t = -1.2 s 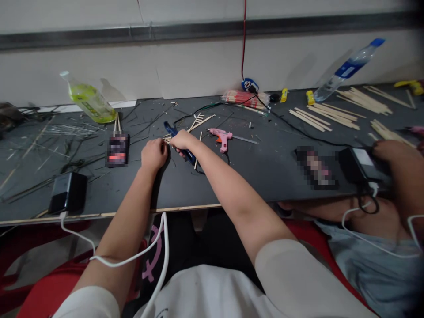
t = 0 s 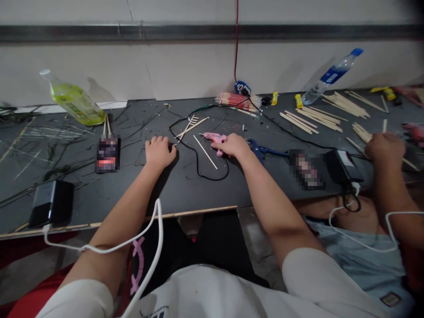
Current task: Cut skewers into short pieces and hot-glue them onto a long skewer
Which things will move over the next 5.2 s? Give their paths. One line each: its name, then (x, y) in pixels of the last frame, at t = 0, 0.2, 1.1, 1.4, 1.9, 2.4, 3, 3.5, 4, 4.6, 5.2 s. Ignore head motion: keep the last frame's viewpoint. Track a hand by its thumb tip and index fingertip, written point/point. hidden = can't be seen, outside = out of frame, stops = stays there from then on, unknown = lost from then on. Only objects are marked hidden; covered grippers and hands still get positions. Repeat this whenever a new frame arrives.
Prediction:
pink hot glue gun: (217, 139) (217, 135) (252, 85) (233, 100) (222, 108) (226, 106) (225, 120) (224, 123) (221, 126) (215, 132) (211, 132)
left hand: (174, 146)/(170, 147) (170, 144)/(167, 145) (183, 154)/(185, 150) (180, 136)/(182, 136) (185, 137)/(186, 138) (184, 137)/(183, 138) (188, 139)/(188, 140) (201, 150)/(203, 149) (200, 149)/(202, 148) (200, 150)/(203, 149) (211, 162)/(223, 153)
right hand: (213, 143)/(224, 150) (222, 135)/(224, 142) (236, 100)/(239, 110) (222, 115)/(229, 116) (222, 126)/(220, 118) (223, 122)/(227, 115) (221, 115)/(219, 127) (214, 123)/(216, 127) (212, 129)/(213, 123) (209, 137)/(210, 119) (209, 132)/(213, 129)

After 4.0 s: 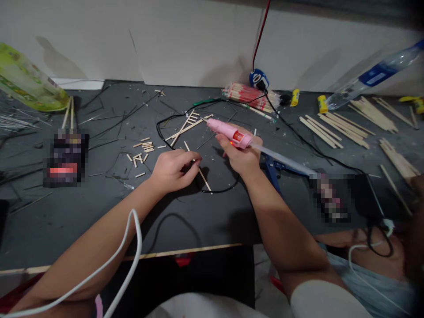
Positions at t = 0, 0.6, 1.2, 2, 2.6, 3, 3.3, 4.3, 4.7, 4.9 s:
pink hot glue gun: (231, 133) (221, 141) (215, 140) (211, 142) (236, 129) (234, 130) (232, 130) (227, 132) (232, 128) (234, 128)
left hand: (197, 164)/(200, 162) (198, 166)/(201, 163) (212, 188)/(233, 182) (212, 191)/(223, 187) (199, 162)/(203, 157) (202, 166)/(205, 163) (202, 165)/(205, 161) (202, 165)/(203, 140) (202, 168)/(207, 155) (203, 168)/(207, 161)
right hand: (218, 138)/(219, 129) (212, 148)/(216, 124) (213, 143)/(219, 138) (212, 145)/(214, 138) (219, 132)/(225, 141) (220, 146)/(224, 141) (221, 147)/(224, 143) (227, 124)/(223, 139) (225, 131)/(228, 143) (227, 134)/(230, 143)

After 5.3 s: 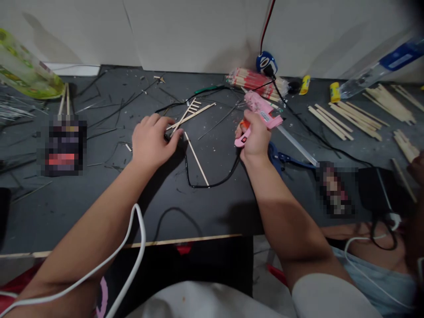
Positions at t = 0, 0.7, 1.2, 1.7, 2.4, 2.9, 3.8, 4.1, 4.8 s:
pink hot glue gun: (262, 110) (254, 113) (261, 114) (244, 118) (250, 114) (235, 122) stops
long skewer with glued rungs: (184, 115) (211, 86) (237, 108) (223, 112) (204, 120) (198, 129) (194, 131) stops
left hand: (180, 132)/(176, 128) (184, 130)/(181, 134) (207, 152)/(202, 156) (215, 157)/(216, 160) (210, 145)/(208, 155) (204, 144)/(208, 148) (199, 139)/(199, 152) (200, 137)/(199, 151) (196, 137)/(199, 149)
right hand: (247, 108)/(249, 123) (231, 113)/(237, 121) (231, 117)/(242, 120) (215, 131)/(220, 129) (230, 114)/(233, 127) (208, 129)/(214, 136) (203, 134)/(206, 137) (203, 134)/(206, 138) (208, 131)/(212, 134)

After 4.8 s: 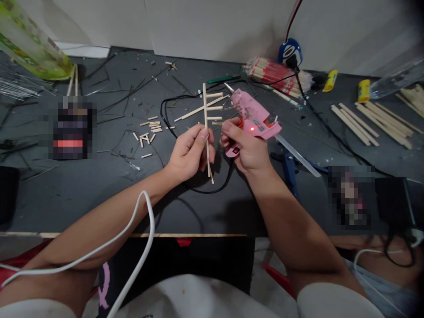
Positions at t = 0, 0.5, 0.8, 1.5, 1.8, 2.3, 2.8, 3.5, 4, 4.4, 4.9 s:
pink hot glue gun: (253, 116) (250, 119) (248, 118) (250, 117) (249, 117) (243, 119) (266, 109) (270, 109) (262, 111) (265, 112) (263, 115)
long skewer with glued rungs: (206, 122) (198, 120) (197, 120) (197, 125) (198, 124) (197, 121) (195, 120) (171, 59) (200, 117) (208, 114) (222, 117)
short skewer piece: (217, 124) (213, 125) (213, 127) (216, 131) (216, 131) (211, 135) (239, 117) (239, 115) (231, 123) (229, 118) (227, 119)
left hand: (210, 129)/(211, 142) (213, 125)/(209, 131) (215, 127)/(209, 134) (211, 138)/(208, 146) (220, 134)/(213, 140) (215, 140)/(208, 149) (213, 136)/(210, 143) (194, 75)/(193, 67) (215, 123)/(216, 133) (214, 119)/(209, 139) (227, 125)/(216, 147)
right hand: (223, 123)/(226, 128) (216, 128)/(221, 128) (216, 126)/(220, 129) (217, 124)/(226, 133) (218, 125)/(226, 132) (214, 128)/(222, 137) (241, 110)/(250, 127) (246, 110)/(245, 117) (240, 117)/(234, 119) (234, 114)/(236, 121) (233, 114)/(234, 121)

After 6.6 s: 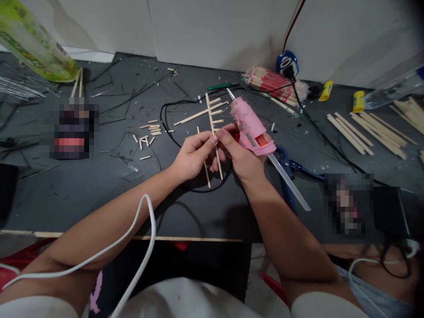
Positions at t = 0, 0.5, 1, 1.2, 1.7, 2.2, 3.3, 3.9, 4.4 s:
pink hot glue gun: (252, 128) (254, 128) (257, 127) (257, 122) (246, 124) (250, 117) (232, 118) stops
long skewer with glued rungs: (213, 129) (213, 128) (212, 128) (203, 122) (199, 118) (200, 118) (206, 123) (207, 114) (208, 118)
short skewer piece: (218, 131) (220, 129) (222, 128) (227, 125) (217, 128) (217, 125) (219, 129) (219, 123) (218, 122)
left hand: (224, 136)/(221, 151) (222, 137)/(221, 149) (221, 134)/(219, 146) (216, 127)/(215, 137) (217, 126)/(212, 131) (215, 123)/(213, 130) (218, 128)/(218, 136) (211, 123)/(211, 130) (212, 128)/(214, 130)

